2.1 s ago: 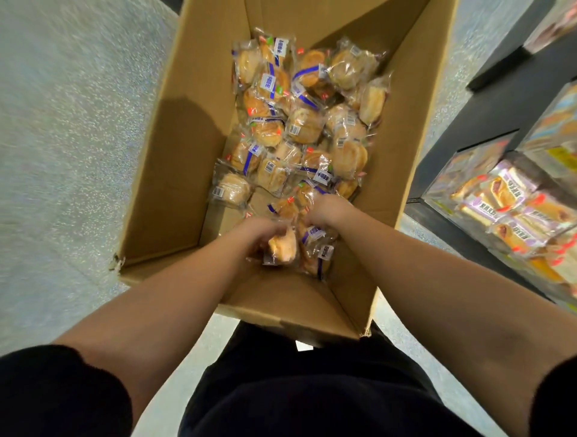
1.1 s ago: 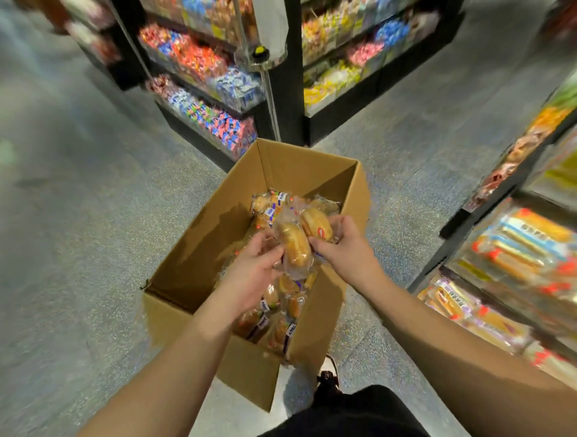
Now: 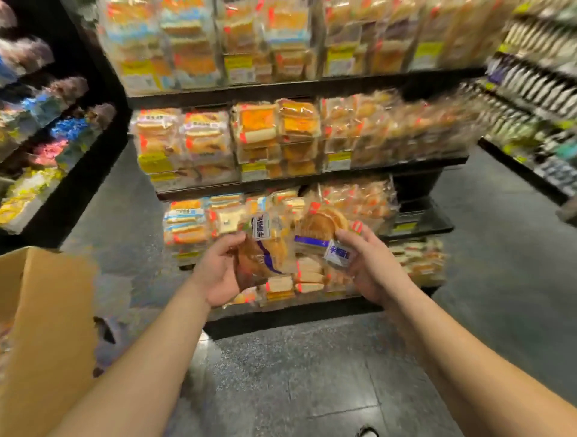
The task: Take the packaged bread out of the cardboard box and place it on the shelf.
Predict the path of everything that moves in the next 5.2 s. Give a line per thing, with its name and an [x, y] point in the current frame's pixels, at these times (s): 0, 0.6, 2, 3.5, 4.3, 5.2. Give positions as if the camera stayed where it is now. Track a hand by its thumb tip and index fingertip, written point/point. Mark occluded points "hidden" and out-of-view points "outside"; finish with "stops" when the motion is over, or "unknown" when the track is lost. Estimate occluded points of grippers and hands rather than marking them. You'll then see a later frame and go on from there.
packaged round bread with blue stripe: [264, 248] [487, 197] [450, 133] [447, 133] [444, 107] [412, 98]
packaged round bread with blue stripe: [323, 234] [501, 191] [501, 100] [467, 119] hidden [470, 119]
left hand: [255, 236]/[269, 235] [495, 189]/[482, 188] [459, 129]/[454, 126] [455, 131]/[449, 127] [455, 93]/[441, 91] [426, 109]/[417, 104]
right hand: [333, 234]/[334, 229] [511, 185]/[492, 187] [489, 99]/[503, 101] [470, 123]/[455, 116] [460, 101]/[455, 101] [425, 96]/[431, 91]

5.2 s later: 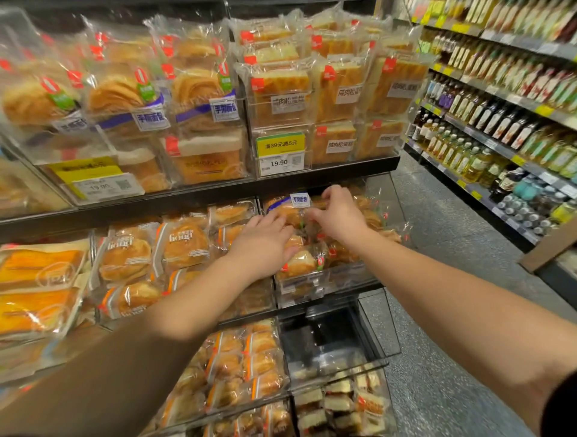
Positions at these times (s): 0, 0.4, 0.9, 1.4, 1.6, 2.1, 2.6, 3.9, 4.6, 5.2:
left hand: [301, 243]/[295, 222] [300, 240]/[285, 217] [293, 239]/[277, 221] [219, 380]/[215, 368] outside outside unknown
right hand: [307, 208]/[321, 194] [306, 221]/[300, 206] [308, 217]/[304, 203] [301, 353]/[295, 321] outside outside unknown

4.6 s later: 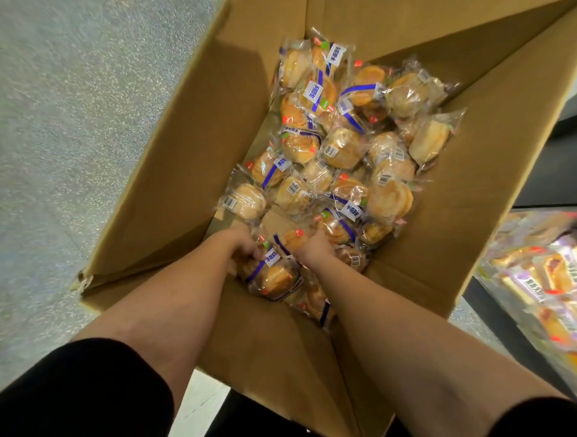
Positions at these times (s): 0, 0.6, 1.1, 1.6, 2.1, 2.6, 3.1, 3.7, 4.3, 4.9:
packaged round bread with blue stripe: [256, 265] [248, 268] [376, 342] outside hidden hidden hidden hidden hidden hidden
packaged round bread with blue stripe: [293, 240] [284, 223] [451, 242] outside hidden hidden hidden hidden hidden hidden
left hand: [262, 261]/[251, 254] [262, 257]/[245, 249] [385, 370]/[342, 289] outside unknown
right hand: [297, 251]/[320, 231] [283, 236]/[305, 203] [471, 287]/[462, 214] outside unknown

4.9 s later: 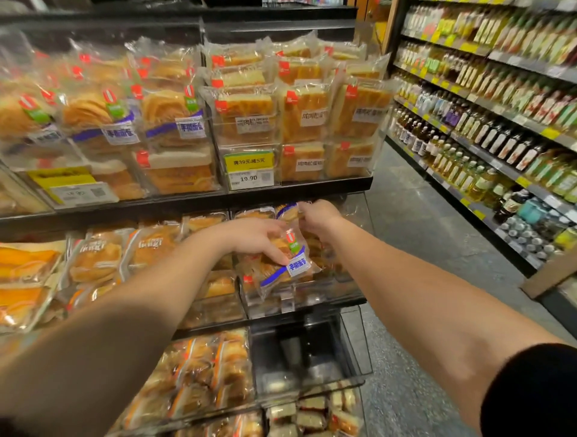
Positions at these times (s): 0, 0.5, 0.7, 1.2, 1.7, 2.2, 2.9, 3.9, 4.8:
packaged round bread with blue stripe: [282, 259] [294, 258] [290, 249] [299, 237] [346, 232] [335, 213] [339, 209] [337, 221] hidden
left hand: [291, 260]/[290, 237] [307, 250]/[292, 244] [302, 244]/[290, 244] [307, 235]/[304, 229] [332, 216]/[314, 216] [318, 224]/[309, 222] [314, 213]/[307, 223] [258, 259]/[253, 260] outside
right hand: [299, 204]/[305, 209] [318, 223]/[309, 215] [314, 226]/[300, 213] [319, 227]/[320, 230] [360, 233]/[361, 237] [342, 213]/[342, 221] [349, 224]/[346, 214] [311, 254]/[314, 244] outside

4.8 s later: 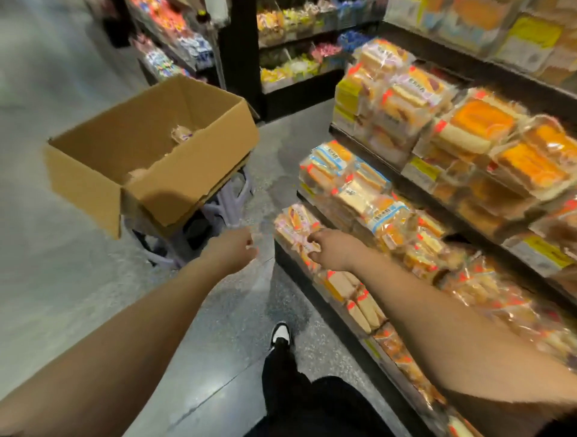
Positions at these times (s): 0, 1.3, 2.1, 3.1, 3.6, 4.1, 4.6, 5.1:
packaged round bread with blue stripe: hidden [123, 178] [139, 199] [115, 148] [167, 118] [298, 218] [463, 345] outside
packaged round bread with blue stripe: hidden [138, 182] [160, 221] [145, 167] [194, 135] [327, 259] outside outside
left hand: [250, 244]/[240, 253] [125, 163]/[123, 165] [138, 192]/[136, 196] [116, 150]/[116, 151] [173, 117]/[181, 114] [302, 224]/[308, 206] [460, 359]/[477, 321] outside
right hand: [309, 254]/[310, 243] [161, 156]/[161, 162] [158, 206]/[162, 209] [138, 161]/[151, 164] [203, 143]/[205, 143] [327, 271]/[337, 265] outside outside

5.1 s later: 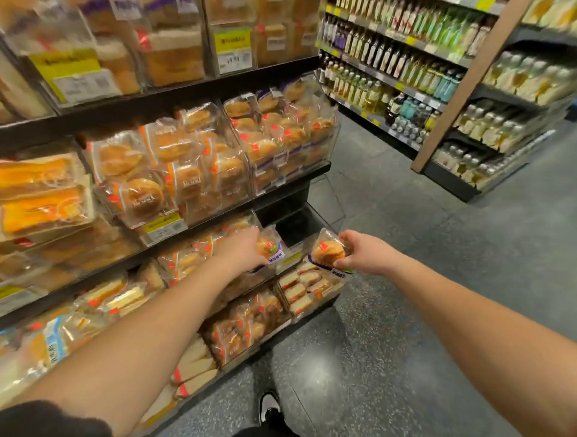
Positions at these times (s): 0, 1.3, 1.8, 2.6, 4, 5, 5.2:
packaged round bread with blue stripe: [269, 246] [272, 225] [264, 224] [265, 222] hidden hidden hidden
packaged round bread with blue stripe: [329, 252] [288, 219] [286, 215] [286, 215] hidden hidden hidden
left hand: [270, 259]/[258, 238] [267, 228]/[259, 218] [270, 234]/[266, 231] [274, 231]/[270, 233] outside unknown
right hand: [332, 265]/[333, 240] [295, 220]/[289, 212] [292, 217]/[285, 200] [287, 220]/[294, 212] outside unknown

